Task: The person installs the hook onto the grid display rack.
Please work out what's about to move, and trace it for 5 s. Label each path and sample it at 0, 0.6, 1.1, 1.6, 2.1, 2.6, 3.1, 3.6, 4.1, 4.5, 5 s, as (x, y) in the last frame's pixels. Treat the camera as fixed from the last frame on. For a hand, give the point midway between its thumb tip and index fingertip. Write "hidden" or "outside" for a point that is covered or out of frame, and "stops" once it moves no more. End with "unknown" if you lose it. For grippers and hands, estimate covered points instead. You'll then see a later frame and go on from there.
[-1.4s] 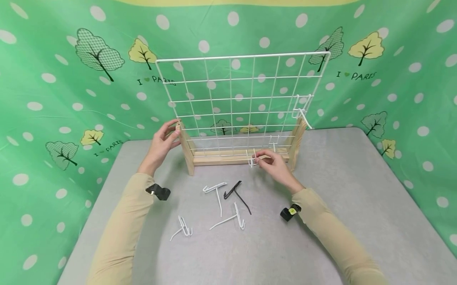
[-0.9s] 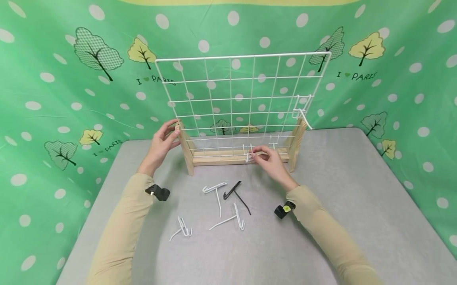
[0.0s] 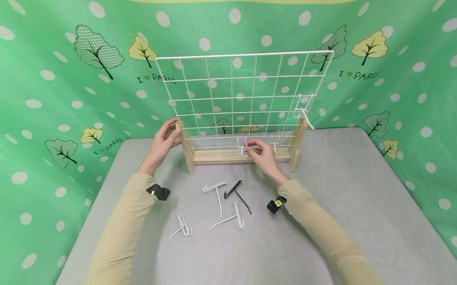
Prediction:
right hand: (244, 146) (242, 143) (241, 144) (243, 150) (246, 158) (247, 163) (243, 168) (239, 174) (234, 181) (233, 185) (233, 186)

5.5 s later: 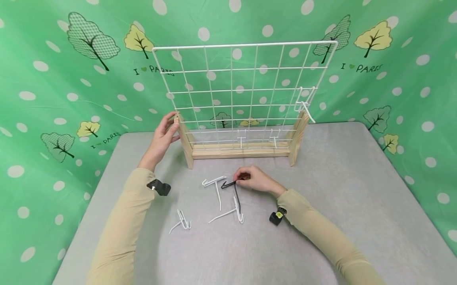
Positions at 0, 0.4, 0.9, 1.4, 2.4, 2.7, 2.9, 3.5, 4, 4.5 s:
black wire hook: (234, 187) (236, 187) (238, 184) (238, 181) (243, 169) (246, 165) (247, 163) (250, 153) (253, 145) (256, 135)
right hand: (233, 183) (234, 183) (237, 179) (238, 176) (244, 164) (247, 160) (249, 158) (253, 150) (257, 142) (260, 133)

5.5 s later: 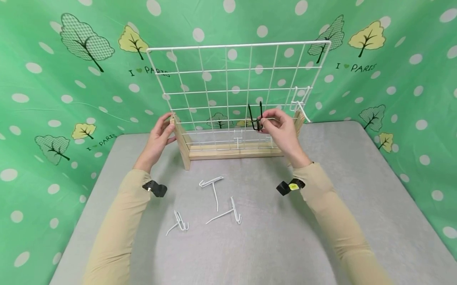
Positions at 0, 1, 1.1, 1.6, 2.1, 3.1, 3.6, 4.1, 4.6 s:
black wire hook: (256, 120) (258, 114) (258, 113) (261, 111) (261, 108) (261, 105) stops
right hand: (260, 118) (261, 112) (262, 112) (264, 110) (265, 107) (264, 104) stops

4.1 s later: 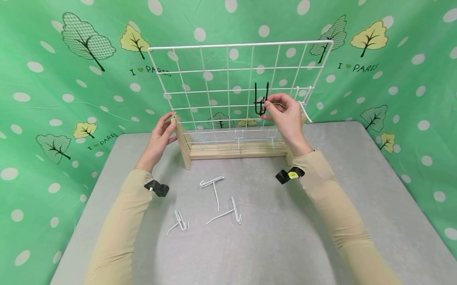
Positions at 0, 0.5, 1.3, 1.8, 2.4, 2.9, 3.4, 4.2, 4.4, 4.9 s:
right hand: (264, 101) (263, 102) (262, 110) (258, 133) (250, 150) (244, 156) (235, 162) (217, 175) (214, 177) (213, 180)

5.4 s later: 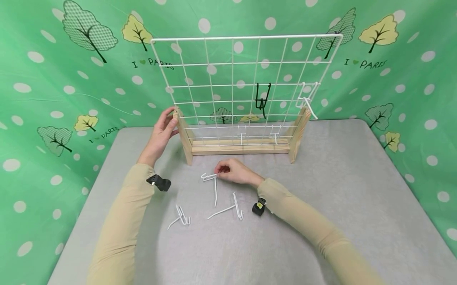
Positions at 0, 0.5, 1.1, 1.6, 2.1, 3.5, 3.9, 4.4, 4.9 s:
long white wire hook: (214, 181) (214, 178) (214, 172) (212, 165) (212, 161) (216, 144) (218, 139) (219, 134) (219, 127)
right hand: (214, 176) (215, 174) (216, 170) (215, 164) (214, 160) (220, 145) (221, 141) (223, 135) (224, 128)

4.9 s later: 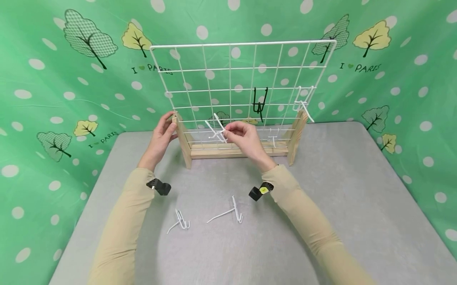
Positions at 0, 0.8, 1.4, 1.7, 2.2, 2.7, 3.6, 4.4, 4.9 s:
long white wire hook: (217, 131) (217, 120) (218, 109) (220, 104) (221, 101) (223, 102) (218, 106) stops
right hand: (222, 132) (222, 121) (222, 111) (223, 107) (225, 103) (224, 104) (222, 116) (221, 138) (213, 151)

